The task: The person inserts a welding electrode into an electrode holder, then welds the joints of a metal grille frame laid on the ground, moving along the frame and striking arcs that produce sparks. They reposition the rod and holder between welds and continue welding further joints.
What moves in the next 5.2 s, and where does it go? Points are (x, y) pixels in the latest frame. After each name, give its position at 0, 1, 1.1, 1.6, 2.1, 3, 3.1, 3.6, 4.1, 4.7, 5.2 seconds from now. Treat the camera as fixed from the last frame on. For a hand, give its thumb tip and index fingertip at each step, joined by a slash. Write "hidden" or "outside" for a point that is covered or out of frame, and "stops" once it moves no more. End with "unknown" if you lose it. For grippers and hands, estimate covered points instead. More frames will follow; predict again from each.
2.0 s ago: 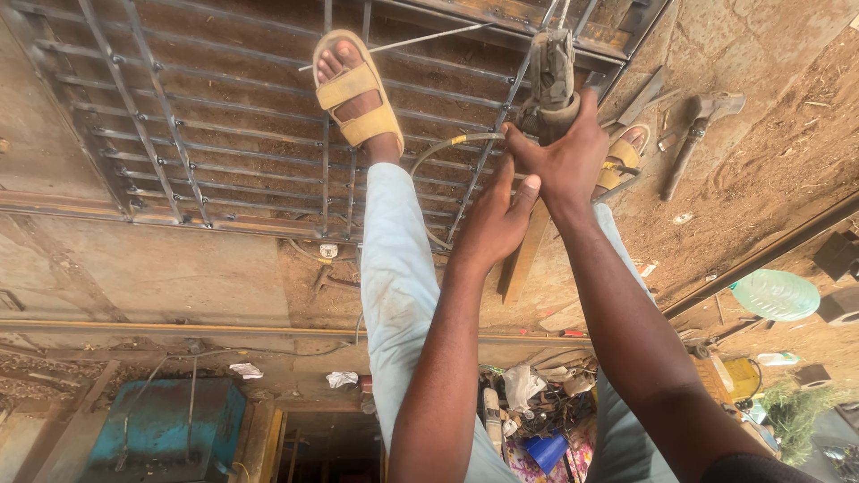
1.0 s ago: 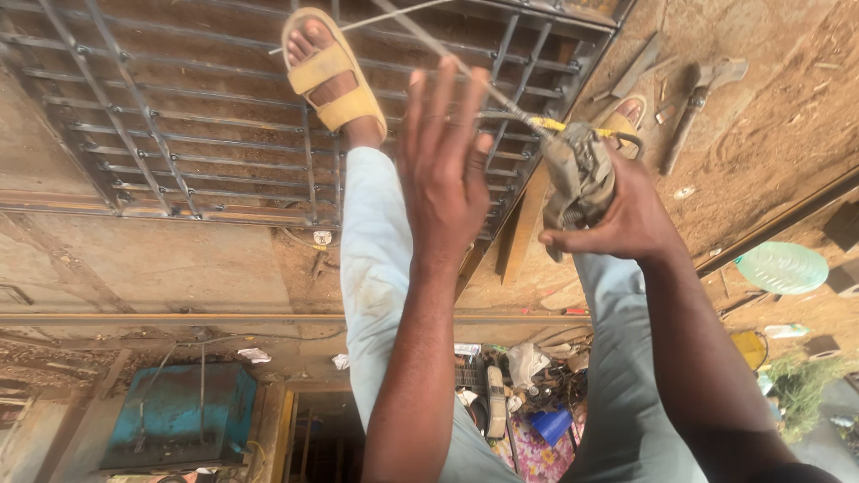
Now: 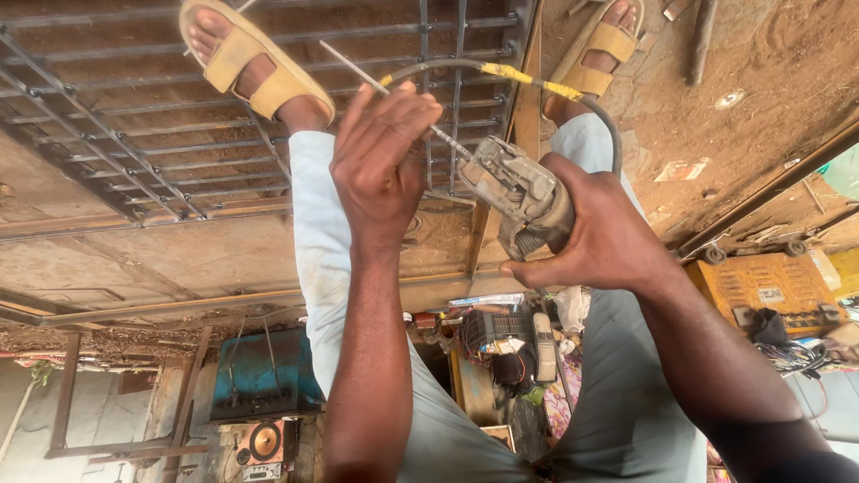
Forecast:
electrode holder with black handle and cable: (526, 201) (517, 234) (517, 231) (541, 224) (549, 202) (550, 222) (550, 221) (604, 126) (634, 94) (566, 102) (545, 117)
welding electrode rod: (389, 94) (422, 84) (424, 83) (403, 97) (417, 98) (413, 100) (414, 98) (390, 97) (380, 102) (349, 120) (363, 118)
left hand: (419, 111)/(441, 109) (430, 108)/(433, 112) (427, 106)/(433, 107) (400, 99)/(404, 88) (411, 99)/(416, 90) (413, 98)/(413, 89) (412, 98)/(415, 86) (407, 89)/(412, 80) (397, 96)/(398, 68) (389, 104)/(407, 84) (400, 110)/(423, 87)
right hand: (512, 268)/(529, 193) (496, 294)/(556, 205) (498, 295)/(555, 207) (515, 290)/(577, 206) (521, 273)/(581, 190) (534, 313)/(561, 216) (535, 308)/(568, 213) (571, 193)/(617, 109) (690, 122)/(610, 81) (595, 137)/(533, 107) (583, 149)/(526, 131)

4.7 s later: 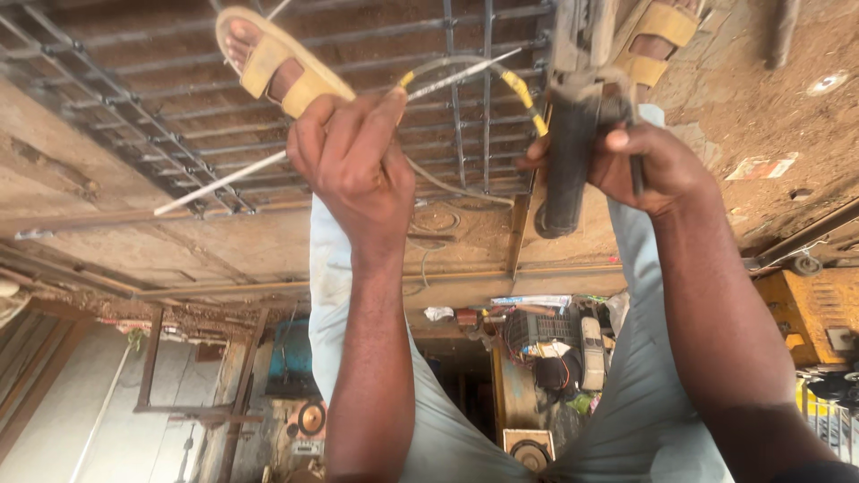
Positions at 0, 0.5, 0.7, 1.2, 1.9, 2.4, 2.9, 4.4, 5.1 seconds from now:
electrode holder with black handle and cable: (580, 105) (557, 121) (556, 124) (557, 124) (553, 136) (553, 126) (548, 132) (444, 49) (465, 48)
welding electrode rod: (341, 131) (353, 130) (351, 128) (355, 126) (277, 117) (212, 108) (251, 101) outside outside
left hand: (383, 114)/(399, 93) (392, 120)/(412, 97) (393, 116)/(413, 95) (394, 106)/(407, 91) (346, 97)/(369, 87) (295, 94)/(321, 91) (344, 83)/(360, 83) (396, 147)/(422, 109) (396, 147)/(409, 102)
right hand: (609, 145)/(547, 110) (596, 158)/(540, 135) (592, 160)/(541, 136) (593, 166)/(543, 146) (556, 190)/(538, 166) (542, 175)/(557, 146) (532, 182)/(556, 139) (398, 107)/(459, 67) (406, 92)/(461, 45)

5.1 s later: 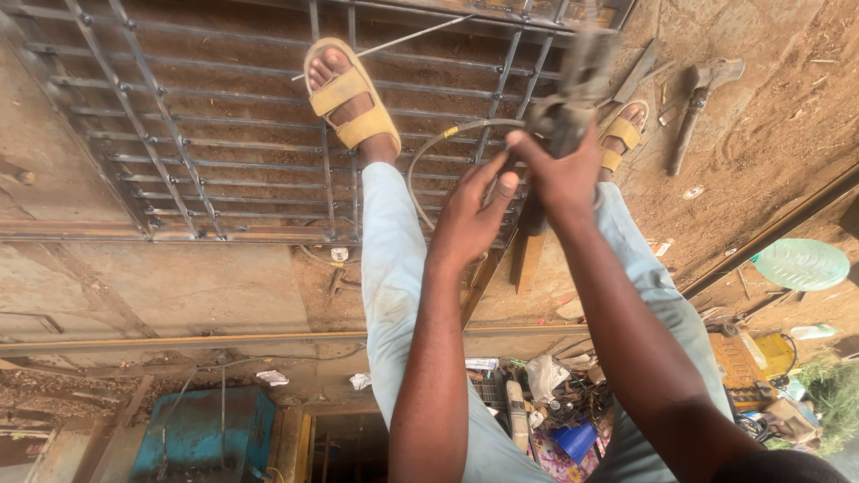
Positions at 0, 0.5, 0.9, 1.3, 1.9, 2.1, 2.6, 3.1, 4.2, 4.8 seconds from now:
electrode holder with black handle and cable: (569, 114) (495, 122) (456, 127) (451, 129) (469, 118) (510, 115) (462, 111) (457, 101) (427, 120) (444, 126)
welding electrode rod: (591, 11) (510, 30) (444, 45) (438, 45) (451, 19) (456, 10) outside outside outside outside
left hand: (514, 175)/(503, 146) (488, 173)/(463, 141) (457, 180)/(438, 143) (462, 182)/(434, 153) (473, 176)/(430, 132) (499, 190)/(454, 132) (476, 176)/(439, 136) (471, 164)/(440, 131) (434, 170)/(445, 149) (446, 171)/(444, 149)
right hand: (515, 136)/(556, 113) (492, 158)/(518, 109) (462, 185)/(488, 115) (457, 183)/(481, 117) (480, 164)/(509, 97) (506, 165)/(538, 94) (468, 166)/(492, 98) (459, 155)/(486, 85) (438, 176)/(447, 112) (451, 175)/(468, 112)

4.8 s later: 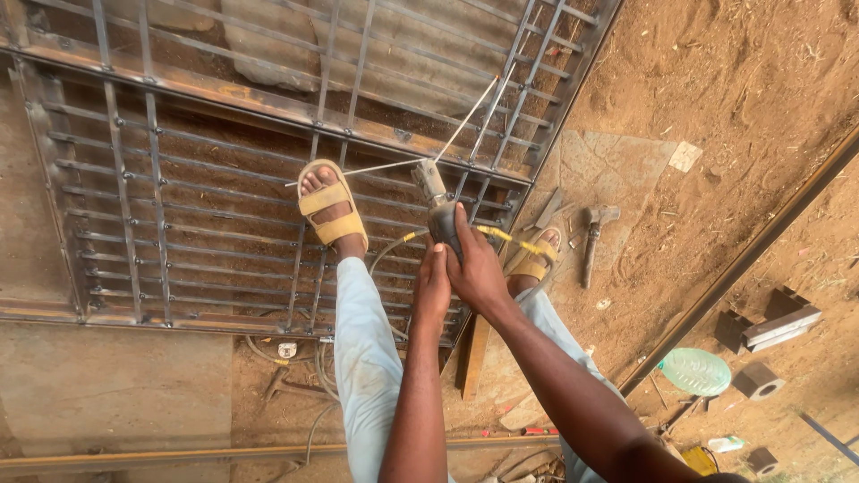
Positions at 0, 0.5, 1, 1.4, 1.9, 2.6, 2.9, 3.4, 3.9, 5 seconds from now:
electrode holder with black handle and cable: (440, 209) (495, 204) (490, 213) (476, 205) (448, 218) (450, 213) (449, 211) (448, 210) (450, 208) (449, 203)
welding electrode rod: (466, 119) (498, 106) (494, 112) (476, 107) (464, 126) (452, 140) (452, 141) (453, 142) (454, 139) (460, 131)
left hand: (438, 245)/(433, 230) (466, 248)/(457, 221) (463, 252)/(452, 220) (461, 248)/(459, 224) (455, 250)/(438, 241) (453, 245)/(448, 230) (451, 247)/(441, 236) (450, 243)/(437, 236) (450, 243)/(440, 232) (448, 241)/(439, 229)
right hand: (444, 247)/(463, 200) (492, 237)/(518, 198) (491, 236)/(518, 200) (482, 237)/(494, 192) (456, 254)/(468, 209) (454, 248)/(472, 207) (453, 248)/(472, 206) (451, 244)/(471, 202) stops

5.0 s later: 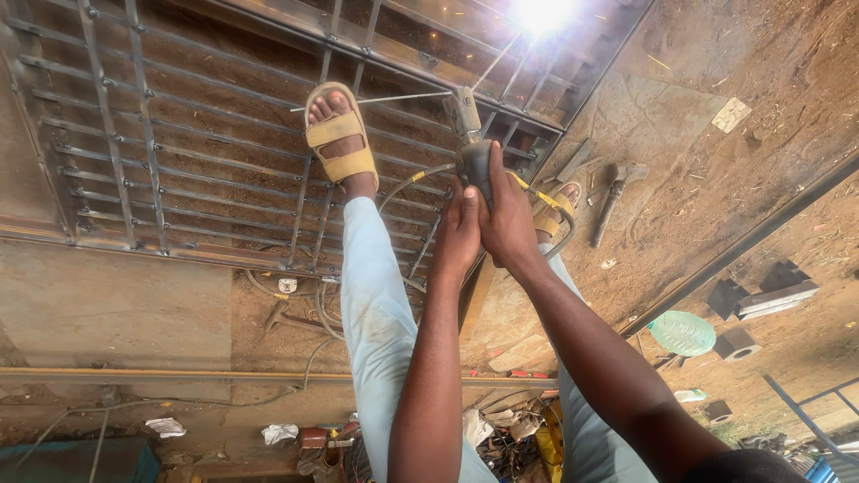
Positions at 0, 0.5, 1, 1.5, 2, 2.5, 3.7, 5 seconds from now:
electrode holder with black handle and cable: (472, 145) (475, 142) (520, 151) (590, 164) (595, 152) (600, 148) (608, 143) (607, 140)
welding electrode rod: (497, 59) (496, 60) (535, 48) (611, 63) (622, 62) (626, 63) stops
left hand: (468, 188)/(457, 173) (468, 186)/(457, 171) (485, 195)/(484, 163) (549, 217)/(563, 177) (565, 221)/(580, 164) (584, 221)/(593, 161) (594, 226)/(587, 161) (598, 222)/(587, 159)
right hand: (469, 188)/(502, 141) (471, 188)/(503, 139) (519, 200)/(546, 153) (553, 180)/(584, 162) (575, 161)/(586, 150) (583, 157)/(589, 149) (589, 153)/(596, 146) (589, 149)/(594, 143)

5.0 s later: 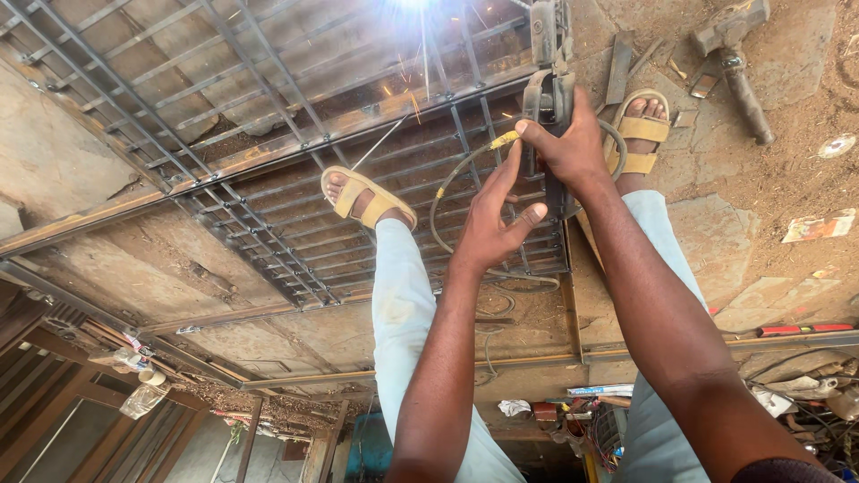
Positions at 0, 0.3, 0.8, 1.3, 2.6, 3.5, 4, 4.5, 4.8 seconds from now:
electrode holder with black handle and cable: (550, 94) (564, 94) (576, 97) (579, 96) (578, 89) (579, 90) (508, 102) (417, 110) (423, 110)
welding electrode rod: (518, 4) (546, 1) (555, 4) hidden hidden outside (481, 13) (386, 50) hidden
left hand: (547, 207)/(514, 141) (546, 206)/(525, 145) (556, 214)/(537, 152) (561, 216)/(542, 152) (562, 215)/(543, 150) (560, 213)/(542, 149) (517, 197)/(486, 153) (449, 203)/(440, 167) (462, 205)/(458, 174)
right hand: (520, 125)/(548, 99) (530, 130)/(561, 91) (544, 128)/(573, 96) (550, 126)/(575, 87) (549, 118)/(574, 88) (550, 121)/(574, 87) (489, 146)/(529, 93) (426, 148)/(438, 96) (428, 146)/(443, 96)

